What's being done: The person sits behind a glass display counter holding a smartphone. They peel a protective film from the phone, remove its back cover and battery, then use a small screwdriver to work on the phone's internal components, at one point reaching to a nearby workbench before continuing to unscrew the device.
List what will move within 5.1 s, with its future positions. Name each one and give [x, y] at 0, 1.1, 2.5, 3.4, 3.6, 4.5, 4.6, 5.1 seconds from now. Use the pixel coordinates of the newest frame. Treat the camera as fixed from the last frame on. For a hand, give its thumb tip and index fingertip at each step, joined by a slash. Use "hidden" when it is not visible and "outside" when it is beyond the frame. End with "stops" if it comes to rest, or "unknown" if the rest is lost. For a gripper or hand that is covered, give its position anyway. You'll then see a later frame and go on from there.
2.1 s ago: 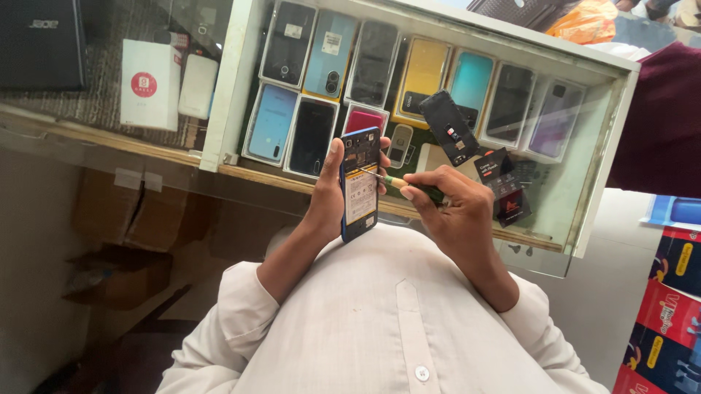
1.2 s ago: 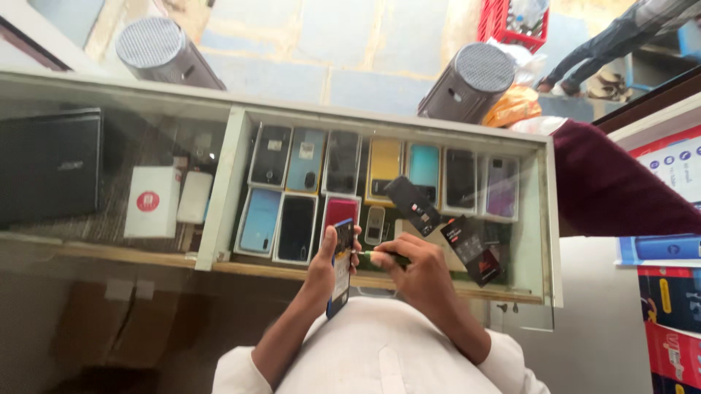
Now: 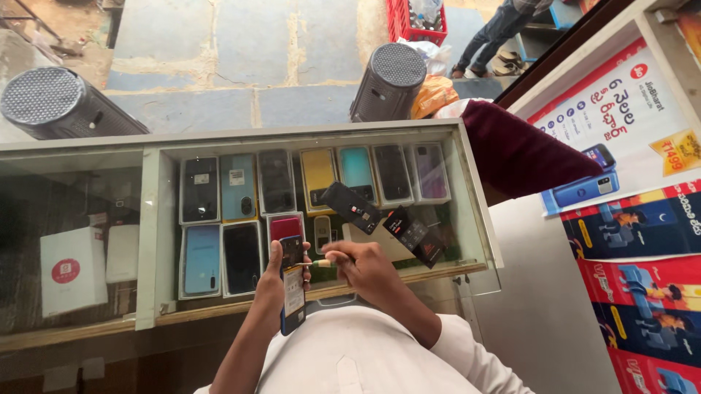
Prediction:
blue smartphone with exposed battery: [292, 285] [303, 280] [350, 264] [360, 263] [357, 265] [341, 261] [334, 261] [320, 251]
small green screwdriver: [326, 263] [345, 258] [397, 236] [373, 244] [372, 243] [376, 214] [378, 210] [385, 203]
left hand: [274, 243]/[309, 246] [292, 238]/[321, 247] [318, 231]/[357, 231] [336, 236]/[358, 224] [338, 235]/[356, 225] [326, 228]/[348, 226] [317, 228]/[343, 226] [297, 221]/[330, 209]
right hand: [325, 261]/[322, 248] [339, 260]/[340, 250] [393, 236]/[392, 232] [361, 248]/[359, 240] [358, 248]/[358, 240] [360, 217]/[363, 218] [363, 209]/[367, 209] [379, 192]/[371, 194]

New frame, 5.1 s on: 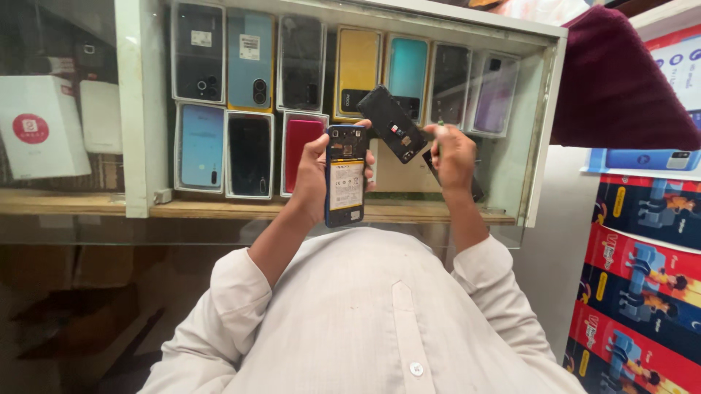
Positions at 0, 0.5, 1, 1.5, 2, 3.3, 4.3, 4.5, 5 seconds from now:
blue smartphone with exposed battery: [346, 176] [353, 180] [351, 184] [355, 185] [346, 188] [340, 192] [345, 189] stops
small green screwdriver: [436, 134] [429, 161] [418, 164] [419, 166] [407, 168] stops
left hand: [325, 134]/[368, 125] [329, 121]/[384, 133] [338, 130]/[383, 142] [355, 145]/[383, 149] [351, 145]/[375, 151] [349, 148]/[370, 157] [349, 140]/[373, 155] [347, 140]/[373, 155] [338, 131]/[371, 150]
right hand: [435, 118]/[422, 116] [427, 163]/[431, 152] [415, 163]/[416, 158] [414, 164]/[420, 160] [409, 161]/[409, 157] [401, 164]/[406, 151] [403, 163]/[408, 156] [401, 164]/[407, 157] [402, 169]/[413, 159]

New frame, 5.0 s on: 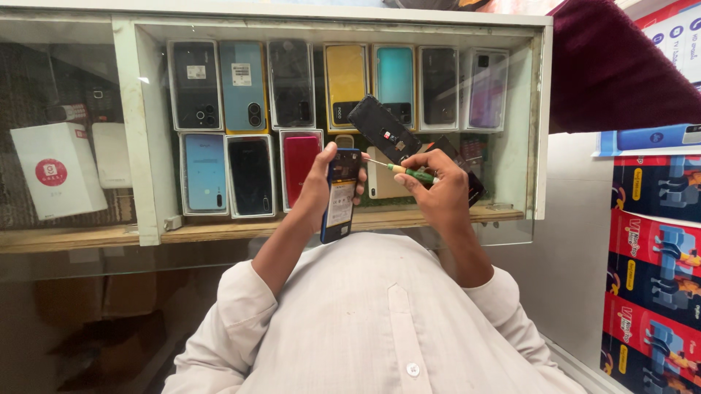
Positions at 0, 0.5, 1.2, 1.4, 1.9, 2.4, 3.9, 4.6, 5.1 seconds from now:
blue smartphone with exposed battery: [342, 196] [367, 155] [370, 154] [368, 153] [346, 180] [348, 195] [347, 190] [346, 194] [346, 200]
small green screwdriver: [406, 172] [417, 148] [421, 136] [431, 139] [435, 150] [417, 180] [401, 163] [402, 163] [396, 166]
left hand: [331, 143]/[367, 159] [393, 162]/[379, 124] [408, 171]/[384, 85] [407, 165]/[376, 82] [323, 125]/[376, 133] [327, 134]/[389, 149] [334, 130]/[390, 143] [345, 139]/[381, 146] [353, 148]/[380, 161]
right hand: [398, 174]/[408, 163] [415, 143]/[417, 134] [408, 124]/[410, 116] [422, 123]/[422, 115] [432, 152]/[439, 144] [419, 181]/[423, 172] [396, 162]/[406, 154] [398, 162]/[405, 154] [394, 166]/[407, 164]

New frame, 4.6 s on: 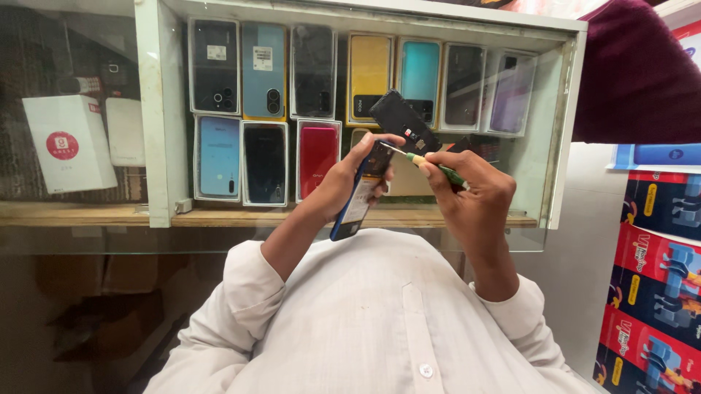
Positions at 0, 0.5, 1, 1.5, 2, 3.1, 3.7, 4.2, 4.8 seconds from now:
left hand: [368, 135]/[402, 144] [374, 144]/[400, 159] [370, 144]/[394, 158] [369, 143]/[387, 160] [375, 141]/[397, 154] [377, 137]/[395, 147] stops
right hand: [423, 163]/[431, 155] [416, 166]/[428, 165] [418, 165]/[417, 153] [421, 159]/[419, 151] [426, 161]/[425, 150] [423, 154]/[429, 121] [423, 154]/[418, 139] stops

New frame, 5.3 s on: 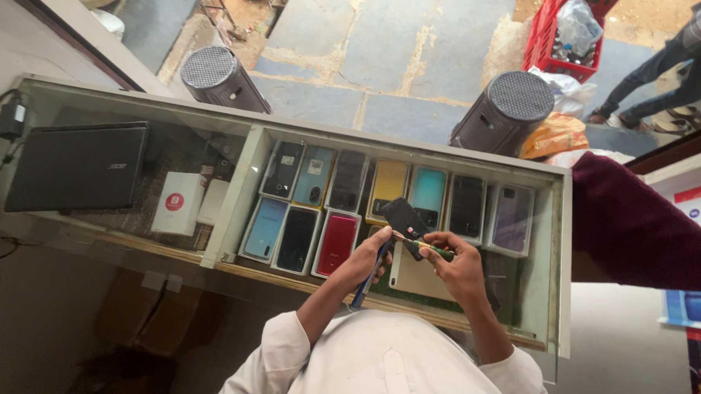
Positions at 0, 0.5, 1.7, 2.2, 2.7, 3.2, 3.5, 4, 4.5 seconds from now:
blue smartphone with exposed battery: [371, 273] [378, 270] [384, 268] [383, 256] [393, 239] [400, 239] [401, 238] [377, 251] [376, 263]
small green screwdriver: [429, 247] [437, 247] [440, 246] [442, 249] [451, 240] [434, 236] [431, 234] [461, 231] [453, 236]
left hand: [387, 227]/[403, 241] [395, 224]/[409, 243] [402, 222]/[415, 239] [392, 208]/[417, 222] [415, 243]/[400, 208] [422, 252]/[403, 206] [425, 252]/[407, 207] [384, 211]/[406, 216] [358, 216]/[409, 228]
right hand: [424, 246]/[423, 241] [432, 245]/[431, 239] [439, 244]/[436, 242] [438, 248]/[441, 244] [445, 234]/[447, 228] [431, 225]/[431, 217] [431, 227]/[431, 216] [454, 228]/[460, 217] [432, 233]/[431, 235]

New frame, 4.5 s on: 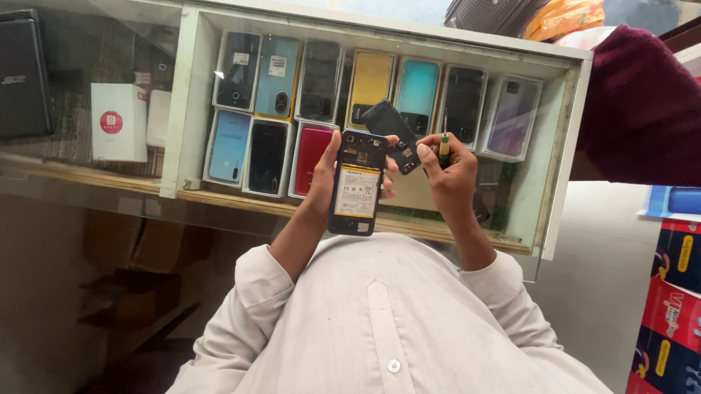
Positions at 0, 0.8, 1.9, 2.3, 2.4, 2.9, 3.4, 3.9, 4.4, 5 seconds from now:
blue smartphone with exposed battery: [357, 183] [355, 194] [321, 163] [322, 161] [322, 160] [324, 160] [327, 156] stops
small green screwdriver: [445, 146] [424, 164] [370, 215] [372, 214] [373, 214] [372, 214] [379, 209] [378, 211] [377, 205] [375, 201]
left hand: [333, 128]/[394, 139] [324, 154]/[385, 166] [285, 146]/[343, 135] [283, 145]/[341, 132] [283, 146]/[341, 132] [294, 148]/[342, 131] [299, 143]/[342, 127] [304, 142]/[345, 127] [310, 139]/[349, 127] [312, 142]/[345, 126]
right hand: [421, 144]/[420, 146] [424, 169]/[433, 159] [368, 222]/[373, 209] [370, 220]/[376, 209] [370, 220]/[376, 209] [369, 221]/[375, 210] [371, 211]/[379, 200] [369, 214]/[380, 205] [375, 206]/[378, 193] [376, 203]/[371, 186]

